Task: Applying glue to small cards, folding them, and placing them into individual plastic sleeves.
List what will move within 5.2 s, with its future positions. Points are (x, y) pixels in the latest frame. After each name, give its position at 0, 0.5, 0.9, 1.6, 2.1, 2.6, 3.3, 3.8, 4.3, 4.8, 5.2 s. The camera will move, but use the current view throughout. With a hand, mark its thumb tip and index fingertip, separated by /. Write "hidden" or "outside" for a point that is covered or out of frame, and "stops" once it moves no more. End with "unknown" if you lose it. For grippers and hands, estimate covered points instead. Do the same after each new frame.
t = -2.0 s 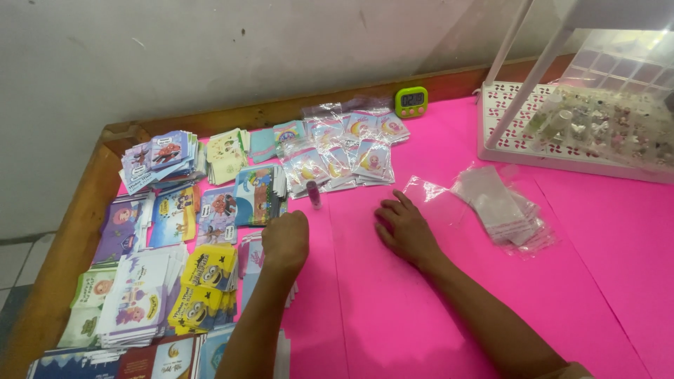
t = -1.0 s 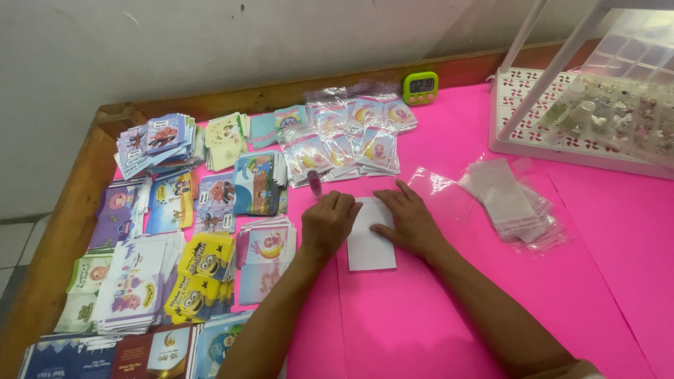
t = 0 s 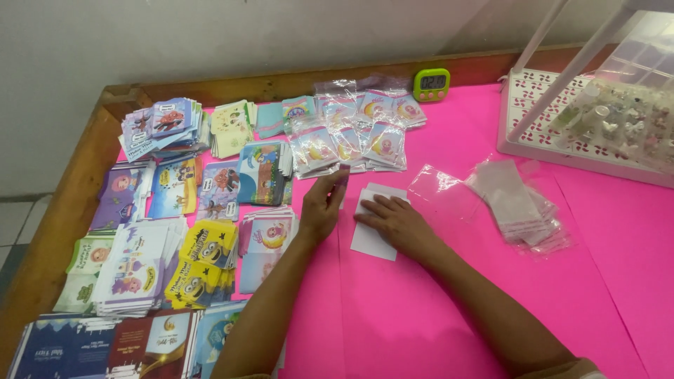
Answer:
pink and blue moon-print card: (378, 222) (379, 224) (383, 228) (382, 228) (382, 228) (383, 229) (376, 239) (374, 239) (375, 241) (374, 240) (377, 231)
purple glue stick: (340, 179) (331, 186) (344, 189) (357, 188) (359, 196) (358, 212) (351, 195) (363, 192) (370, 201) (331, 175) (318, 180)
left hand: (343, 184)/(347, 170) (347, 186)/(335, 163) (357, 197)/(349, 182) (363, 197)/(355, 180) (365, 206)/(361, 191) (360, 223)/(361, 210) (355, 201)/(352, 189) (368, 202)/(363, 183) (377, 205)/(373, 193) (333, 186)/(324, 158) (328, 186)/(302, 160)
right hand: (377, 224)/(356, 216) (365, 233)/(358, 224) (369, 231)/(365, 229) (369, 227)/(368, 219) (369, 227)/(368, 219) (369, 227)/(369, 219) (360, 239)/(360, 232) (359, 240)/(359, 235) (362, 240)/(365, 239) (362, 233)/(362, 201) (369, 223)/(375, 185)

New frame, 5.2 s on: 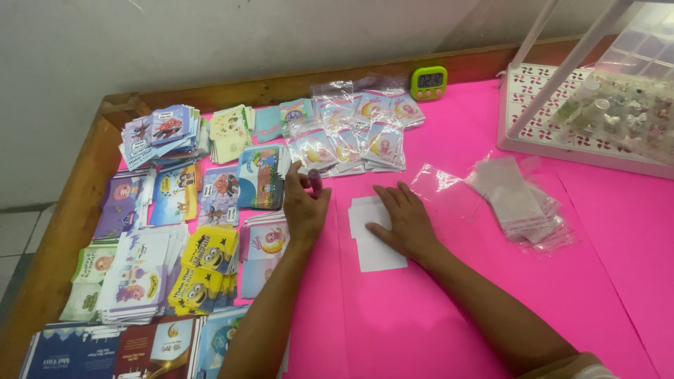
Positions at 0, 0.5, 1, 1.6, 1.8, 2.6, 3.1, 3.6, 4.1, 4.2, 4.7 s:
left hand: (326, 189)/(300, 163) (350, 210)/(350, 210) (357, 208)/(359, 207) (360, 203)/(362, 201) (360, 210)/(363, 202) (363, 213)/(367, 187) (363, 211)/(368, 200) (362, 214)/(367, 199) (359, 222)/(368, 200) (357, 226)/(368, 200) (366, 234)/(369, 196)
right hand: (369, 225)/(374, 186) (377, 218)/(389, 180) (377, 217)/(389, 182) (376, 217)/(388, 184) (376, 216)/(388, 184) (378, 216)/(389, 198) (384, 217)/(389, 203) (386, 268)/(391, 208) (387, 257)/(389, 210) (387, 253)/(389, 210) (387, 248)/(389, 207)

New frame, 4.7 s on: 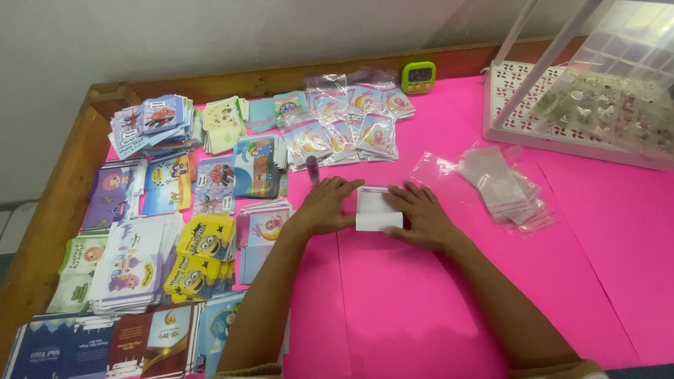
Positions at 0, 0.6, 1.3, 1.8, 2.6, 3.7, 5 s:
pink and blue moon-print card: (379, 210) (381, 195) (376, 197) (378, 197) (380, 196) (379, 201) (395, 209)
left hand: (362, 219)/(364, 183) (365, 203)/(357, 173) (360, 196)/(362, 181) (378, 209)/(370, 179) (367, 202)/(371, 182) (370, 203)/(360, 192) (390, 210)/(380, 171)
right hand: (382, 233)/(383, 195) (382, 225)/(398, 173) (375, 233)/(378, 197) (371, 237)/(382, 195) (375, 245)/(381, 202) (380, 240)/(379, 211) (408, 206)/(401, 206)

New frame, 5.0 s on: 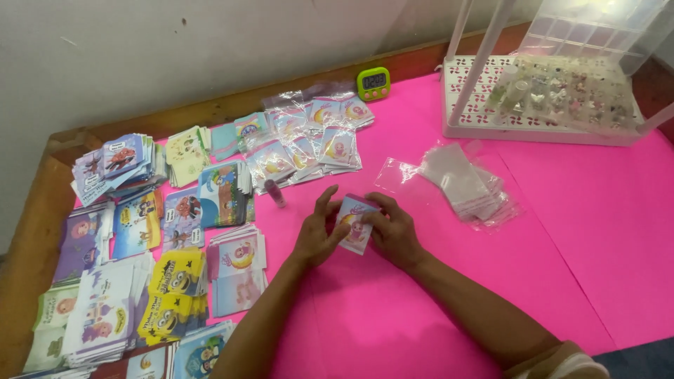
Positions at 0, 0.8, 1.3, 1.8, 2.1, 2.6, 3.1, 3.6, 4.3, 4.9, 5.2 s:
pink and blue moon-print card: (356, 223) (343, 213) (349, 221) (345, 214) (346, 212) (324, 199) (347, 214) (333, 206) (341, 209) (335, 190) (339, 191)
clear plastic sleeve: (406, 180) (397, 196) (367, 217) (367, 224) (373, 223) (363, 209) (362, 227) (355, 211) (357, 237) (363, 238) (366, 239)
left hand: (349, 226)/(337, 187) (347, 212)/(344, 215) (347, 218)/(345, 223) (346, 217)/(341, 221) (346, 215)/(342, 221) (322, 198)/(328, 204) (352, 221)/(348, 219) (335, 206)/(333, 211) (340, 214)/(340, 213) (340, 214)/(337, 193) (341, 214)/(338, 191)
right hand: (371, 217)/(363, 219) (374, 206)/(375, 205) (362, 213)/(362, 193) (368, 215)/(360, 209) (369, 217)/(365, 213) (374, 211)/(371, 188) (370, 231)/(357, 205) (377, 212)/(373, 187) (368, 218)/(361, 214) stops

